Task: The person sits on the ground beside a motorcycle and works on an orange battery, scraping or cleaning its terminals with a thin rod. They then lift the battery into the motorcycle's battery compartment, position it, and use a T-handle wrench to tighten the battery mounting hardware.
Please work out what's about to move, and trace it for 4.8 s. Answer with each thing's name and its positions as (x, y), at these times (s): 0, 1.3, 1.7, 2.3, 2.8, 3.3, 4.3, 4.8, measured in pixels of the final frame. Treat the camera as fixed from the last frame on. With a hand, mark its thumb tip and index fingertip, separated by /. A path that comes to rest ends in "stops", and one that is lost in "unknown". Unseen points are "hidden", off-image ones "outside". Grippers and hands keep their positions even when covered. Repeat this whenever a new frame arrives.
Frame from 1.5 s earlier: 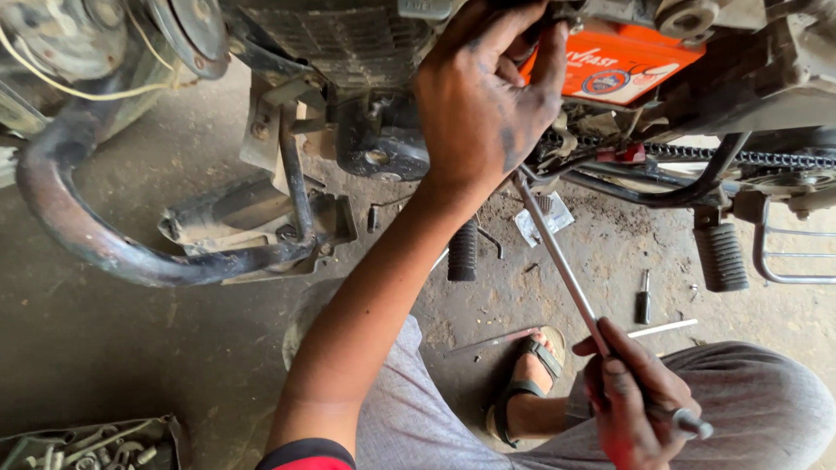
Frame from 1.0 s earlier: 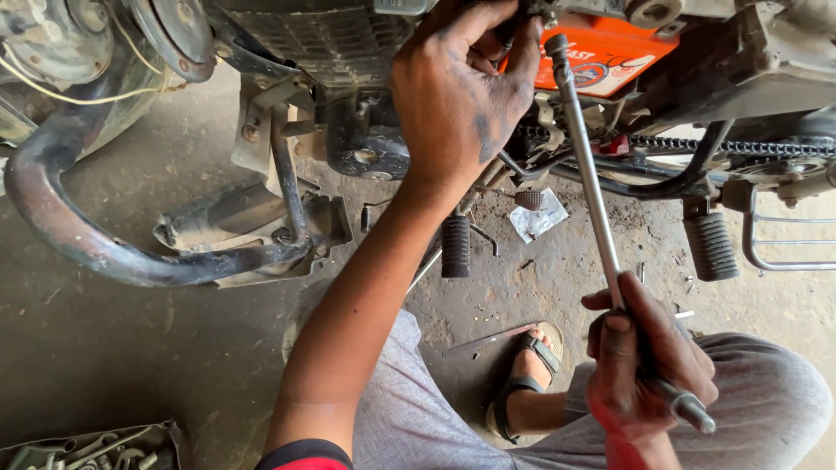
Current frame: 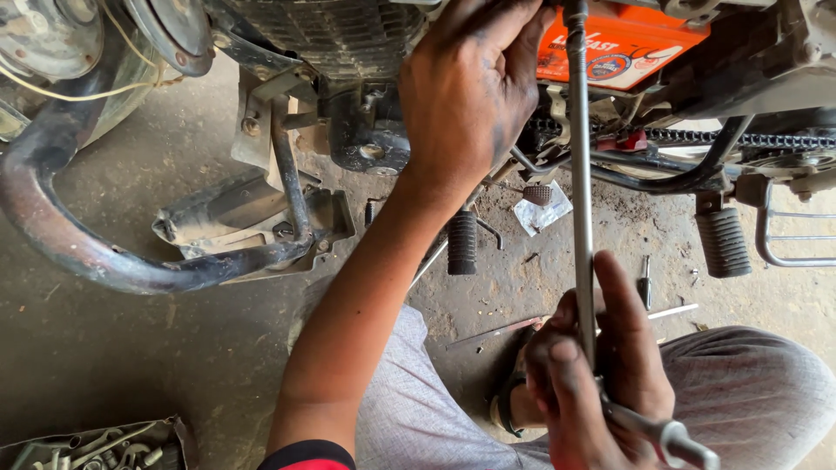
steel T-handle socket wrench: (584, 242) (600, 246) (598, 241) (621, 234) (620, 249) (613, 243) (628, 236) (592, 244)
left hand: (539, 13)/outside (580, 133)/(602, 103) (571, 128)/(630, 94) (604, 201)/(645, 181) (610, 188)/(641, 175) (594, 180)/(621, 183) (605, 184)/(652, 168) (630, 191)/(623, 194)
right hand: (565, 341)/(609, 265) (612, 388)/(602, 355) (621, 367)/(630, 361) (656, 428)/(581, 405) (608, 436)/(659, 371) (663, 378)/(632, 343) (595, 388)/(598, 414) (574, 378)/(607, 358)

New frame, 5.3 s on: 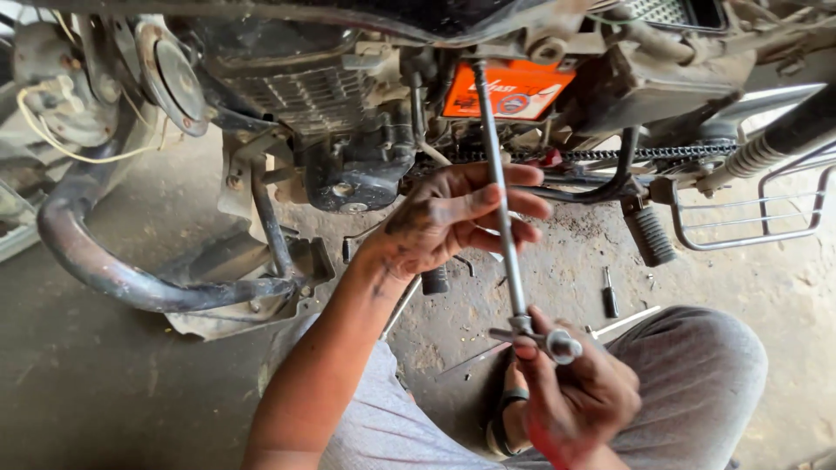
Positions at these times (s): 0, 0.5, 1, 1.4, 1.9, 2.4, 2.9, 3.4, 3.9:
steel T-handle socket wrench: (504, 228) (505, 244) (501, 239) (531, 241) (526, 239) (503, 240) (522, 246) (519, 249) (529, 247)
left hand: (499, 192)/(533, 178) (497, 177)/(505, 183) (506, 187)/(503, 188) (511, 197)/(538, 177) (512, 189)/(523, 187) (496, 181)/(520, 183) (505, 181)/(522, 187) (509, 182)/(525, 190) (506, 172)/(523, 174)
right hand: (525, 340)/(538, 317) (502, 375)/(520, 332) (539, 323)/(566, 296) (495, 426)/(465, 371) (558, 340)/(560, 339) (519, 385)/(520, 370) (489, 320)/(540, 280) (489, 342)/(572, 296) (641, 290)/(532, 233)

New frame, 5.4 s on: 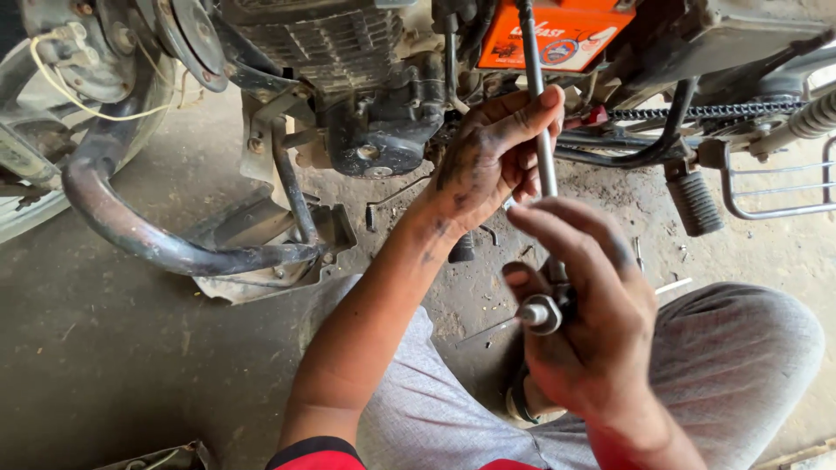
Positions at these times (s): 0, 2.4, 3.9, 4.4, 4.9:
steel T-handle socket wrench: (546, 176) (638, 328) (563, 283) (520, 287) (578, 236)
left hand: (547, 93)/(553, 132) (509, 23)/(499, 7) (578, 319)/(560, 298) (516, 287)/(518, 273) (600, 254)/(539, 254)
right hand: (510, 266)/(525, 213) (704, 397)/(684, 367) (474, 301)/(472, 287) (500, 266)/(488, 267) (634, 239)/(634, 223)

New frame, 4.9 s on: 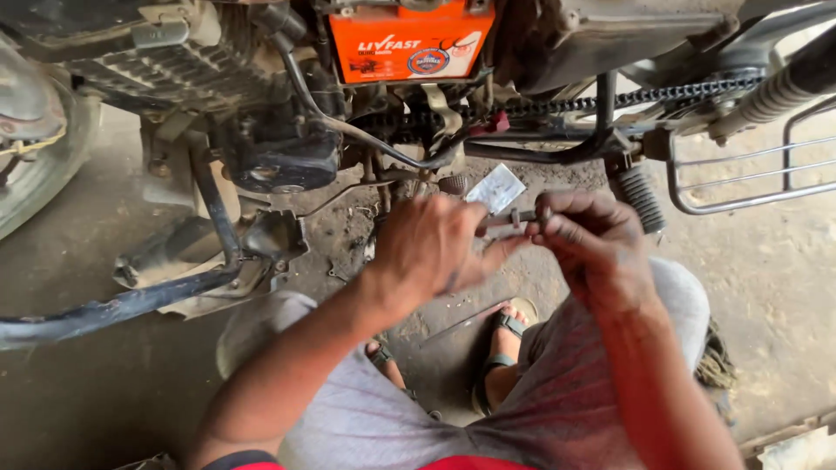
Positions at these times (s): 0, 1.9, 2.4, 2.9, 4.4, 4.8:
steel T-handle socket wrench: (499, 225) (475, 261) (472, 263) (473, 257) (467, 191) (482, 165)
battery cable with red terminal cap: (492, 125) hidden hidden hidden (516, 90) (512, 71)
left hand: (518, 242)/(464, 246) (483, 277)/(447, 256) (480, 275)/(442, 261) (482, 265)/(440, 259) (470, 132)/(463, 106) (475, 113)/(461, 98)

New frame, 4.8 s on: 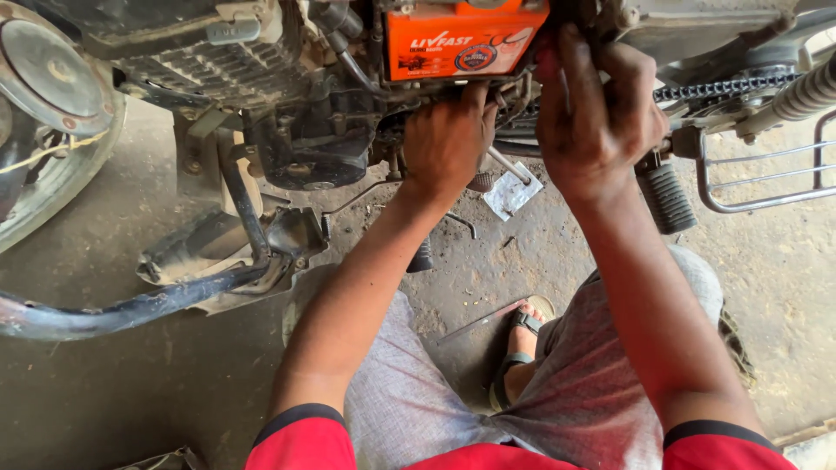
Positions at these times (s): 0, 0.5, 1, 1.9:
steel T-handle socket wrench: (502, 159) (503, 142) hidden hidden
battery cable with red terminal cap: (546, 61) (547, 40) hidden hidden
left hand: (497, 105)/(483, 89) (505, 113)/(496, 94) (489, 94)/(522, 46) (483, 93)/(539, 42)
right hand: (560, 47)/(574, 26) (569, 49)/outside (577, 37)/(573, 38) (645, 150)/(643, 165)

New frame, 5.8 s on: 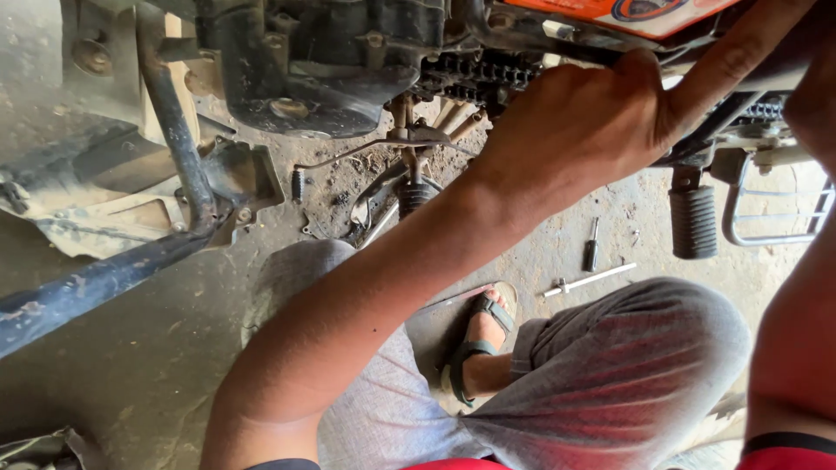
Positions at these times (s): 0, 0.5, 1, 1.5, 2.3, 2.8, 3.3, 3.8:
left hand: (648, 66)/(770, 30) (632, 96)/(742, 38) (633, 102)/(733, 43) (632, 96)/(645, 63) (628, 88)/outside (607, 92)/(696, 1) (601, 84)/outside (592, 103)/outside

